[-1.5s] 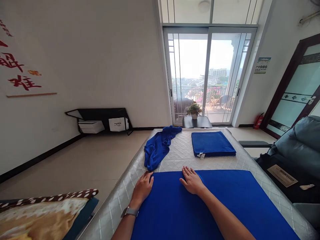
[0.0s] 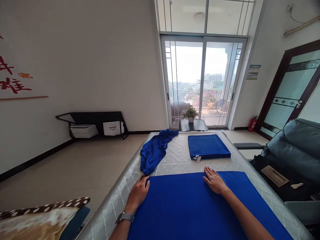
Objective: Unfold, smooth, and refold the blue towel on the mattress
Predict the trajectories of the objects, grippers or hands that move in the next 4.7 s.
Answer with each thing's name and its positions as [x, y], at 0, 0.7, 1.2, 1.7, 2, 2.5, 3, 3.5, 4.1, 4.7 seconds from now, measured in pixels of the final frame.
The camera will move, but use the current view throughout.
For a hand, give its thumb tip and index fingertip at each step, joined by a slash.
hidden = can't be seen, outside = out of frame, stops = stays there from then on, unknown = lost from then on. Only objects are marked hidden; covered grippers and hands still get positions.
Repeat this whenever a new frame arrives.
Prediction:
right hand: [204, 177]/[203, 168] [216, 176]/[216, 168] unknown

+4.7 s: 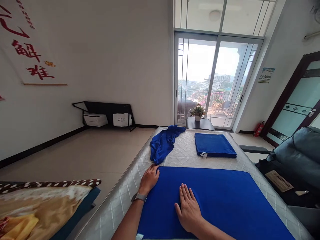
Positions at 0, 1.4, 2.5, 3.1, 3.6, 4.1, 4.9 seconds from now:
right hand: [175, 203]/[179, 186] [227, 202]/[232, 190] [256, 206]/[259, 194] [253, 198]/[254, 189] [166, 185]/[169, 174] [172, 179]/[175, 169] [212, 177]/[213, 168]

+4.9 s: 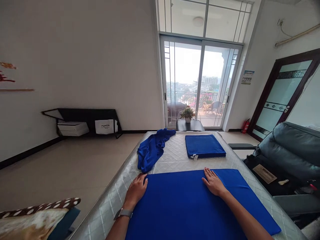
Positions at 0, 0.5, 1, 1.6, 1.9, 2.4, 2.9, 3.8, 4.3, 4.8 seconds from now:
right hand: [203, 179]/[204, 169] [221, 176]/[222, 169] [231, 175]/[231, 168] [213, 174]/[213, 166] [165, 190]/[164, 179] unknown

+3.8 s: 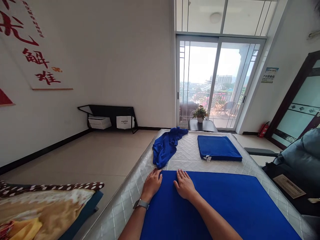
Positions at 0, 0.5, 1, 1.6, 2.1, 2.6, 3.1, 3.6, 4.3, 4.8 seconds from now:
right hand: [174, 181]/[176, 171] [181, 179]/[184, 170] [190, 177]/[193, 169] [201, 176]/[203, 168] unknown

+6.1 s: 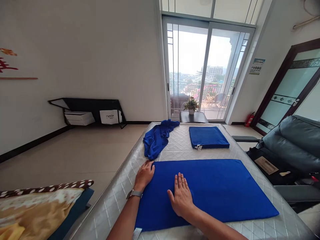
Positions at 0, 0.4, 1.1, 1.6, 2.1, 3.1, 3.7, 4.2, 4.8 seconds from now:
right hand: [168, 190]/[176, 176] [180, 188]/[187, 175] [205, 185]/[210, 174] [225, 182]/[229, 172] [241, 183]/[243, 173] [183, 200]/[181, 181] [151, 181]/[153, 167] [159, 171]/[161, 161] [182, 164]/[184, 156]

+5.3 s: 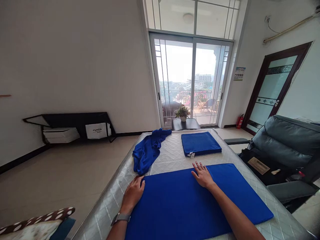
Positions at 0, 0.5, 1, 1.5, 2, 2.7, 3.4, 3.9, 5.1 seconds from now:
right hand: [192, 172]/[193, 164] [208, 170]/[208, 162] [218, 168]/[217, 161] [224, 167]/[223, 160] [189, 181]/[189, 169] [121, 232]/[130, 205] [155, 213]/[165, 193] [174, 207]/[182, 190] [224, 186]/[228, 176]

